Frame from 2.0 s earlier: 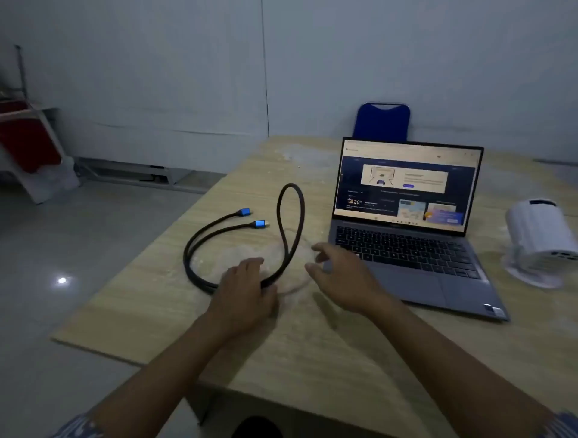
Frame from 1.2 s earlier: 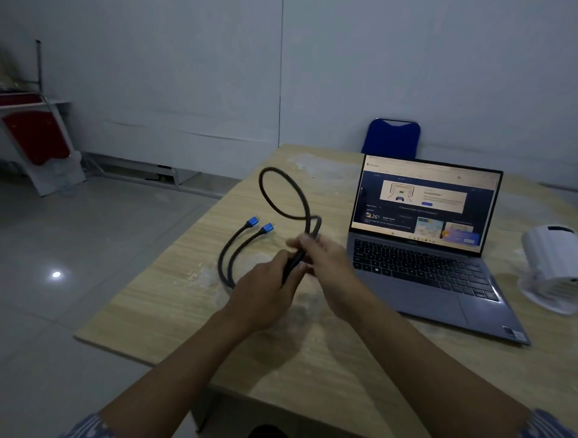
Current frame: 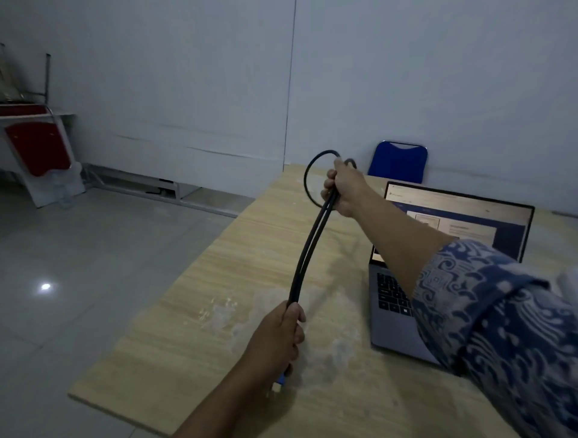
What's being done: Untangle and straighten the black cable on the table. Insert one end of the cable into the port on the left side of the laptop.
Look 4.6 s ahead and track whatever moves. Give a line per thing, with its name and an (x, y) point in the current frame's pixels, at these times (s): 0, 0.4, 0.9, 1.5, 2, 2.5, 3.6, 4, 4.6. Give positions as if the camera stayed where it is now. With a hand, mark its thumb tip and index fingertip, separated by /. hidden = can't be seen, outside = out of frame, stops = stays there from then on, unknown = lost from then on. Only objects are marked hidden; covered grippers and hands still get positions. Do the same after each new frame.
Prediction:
black cable with blue plugs: (316, 230) (318, 227) (314, 226) (259, 203) (261, 212) (261, 215) (282, 226) stops
left hand: (295, 304)/(304, 324) (298, 283)/(312, 293) (290, 282)/(306, 285) (254, 286)/(267, 279) (265, 287)/(280, 284) (275, 284)/(289, 284) (348, 294)/(331, 307) (361, 308)/(362, 310) (353, 312)/(347, 307)
right hand: (336, 162)/(331, 171) (300, 230)/(299, 248) (298, 241)/(297, 248) (304, 207)/(293, 202) (311, 251)/(305, 247) (298, 303)/(298, 287) (387, 317)/(381, 307) (404, 302)/(398, 298) (402, 313)/(398, 307)

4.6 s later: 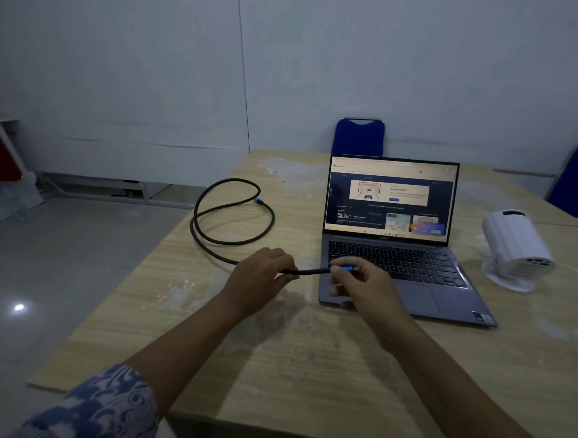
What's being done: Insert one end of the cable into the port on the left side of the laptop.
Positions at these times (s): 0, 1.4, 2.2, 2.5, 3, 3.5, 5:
black cable with blue plugs: (221, 207) (269, 169) (258, 182) (250, 185) (241, 190) (245, 189) (246, 190)
left hand: (297, 274)/(292, 271) (232, 209)/(236, 199) (311, 239)/(307, 255) (305, 238)/(306, 244) (303, 237)/(308, 241) (304, 235)/(309, 235) (314, 241)/(317, 239)
right hand: (334, 267)/(331, 263) (315, 240)/(318, 234) (325, 252)/(326, 239) (334, 262)/(335, 254) (319, 263)/(323, 257) (317, 258)/(322, 250) (315, 262)/(321, 251)

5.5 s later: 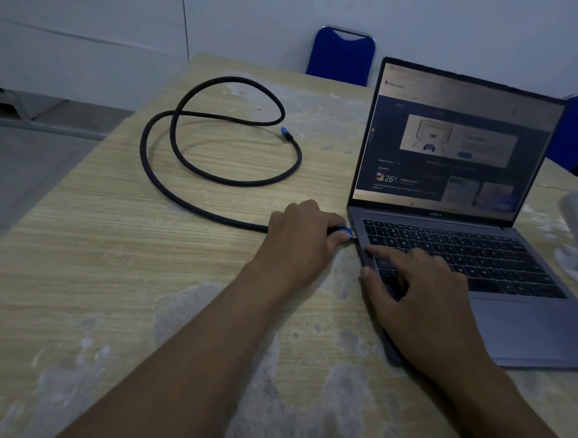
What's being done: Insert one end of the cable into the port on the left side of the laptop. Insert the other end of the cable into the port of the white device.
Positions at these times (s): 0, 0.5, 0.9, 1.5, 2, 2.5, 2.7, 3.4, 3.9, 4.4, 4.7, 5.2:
black cable with blue plugs: (215, 117) (224, 113) (237, 113) (243, 111) (246, 111) (239, 106) (225, 102) (216, 106) (231, 87) (308, 55) (312, 62) (452, 24)
left hand: (349, 226)/(348, 217) (346, 231)/(347, 216) (345, 235)/(340, 227) (344, 232)/(343, 221) (347, 229)/(345, 220) (354, 226)/(342, 225) (292, 186)/(286, 183) (257, 184)/(237, 167) (255, 184)/(221, 144) (255, 174)/(243, 159) (318, 81)/(303, 113) outside
right hand: (365, 269)/(365, 245) (367, 268)/(367, 246) (368, 270)/(370, 243) (373, 271)/(368, 242) (374, 267)/(369, 239) (369, 274)/(366, 247) (366, 256)/(362, 245) (293, 157)/(297, 158) outside outside outside outside

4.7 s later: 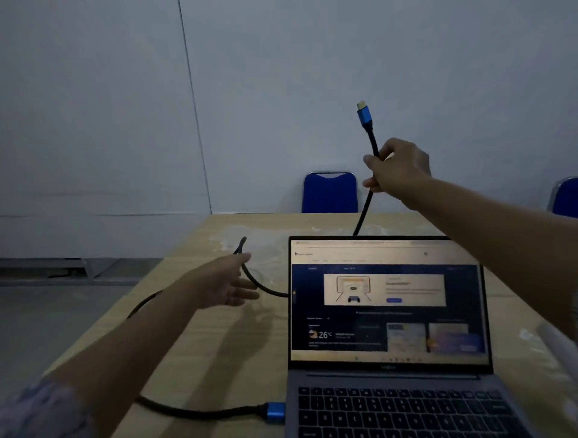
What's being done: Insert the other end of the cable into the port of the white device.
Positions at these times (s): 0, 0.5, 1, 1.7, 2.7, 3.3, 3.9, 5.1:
black cable with blue plugs: (243, 244) (345, 198) (511, 236) outside outside outside outside outside
white mini projector: (562, 357) (562, 357) (562, 357) (562, 357) (562, 357) (562, 357) outside (559, 348)
left hand: (251, 255)/(248, 278) (338, 168)/(335, 173) (499, 182)/(470, 182) outside outside outside outside outside
right hand: (368, 154)/(375, 158) (495, 149)/(500, 153) outside outside outside outside outside outside

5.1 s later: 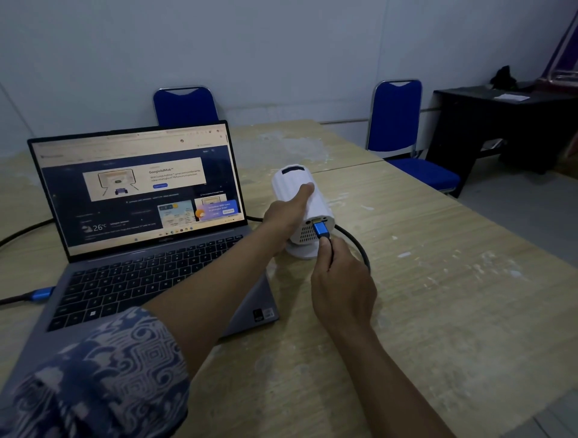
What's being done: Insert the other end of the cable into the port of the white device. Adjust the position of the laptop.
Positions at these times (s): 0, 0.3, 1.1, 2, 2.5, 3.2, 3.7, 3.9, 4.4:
black cable with blue plugs: (354, 241) (354, 241) (354, 241) (343, 280) (339, 209) (334, 207) (335, 206) (336, 207) (330, 206)
white mini projector: (303, 200) (304, 201) (304, 202) (306, 207) (310, 202) (297, 202) (294, 197) (295, 197) (289, 199)
left hand: (311, 182)/(298, 211) (312, 183)/(300, 211) (318, 188)/(301, 213) (277, 164)/(301, 183) (314, 160)/(310, 192) (303, 176)/(288, 193) (302, 176)/(281, 188) (302, 172)/(283, 194) (242, 222)/(221, 199)
right hand: (328, 238)/(323, 254) (328, 239)/(324, 252) (327, 239)/(327, 241) (343, 226)/(346, 232) (345, 220)/(352, 217) (342, 222)/(347, 223) (342, 221)/(349, 221) (342, 220)/(351, 216) (344, 217)/(352, 216)

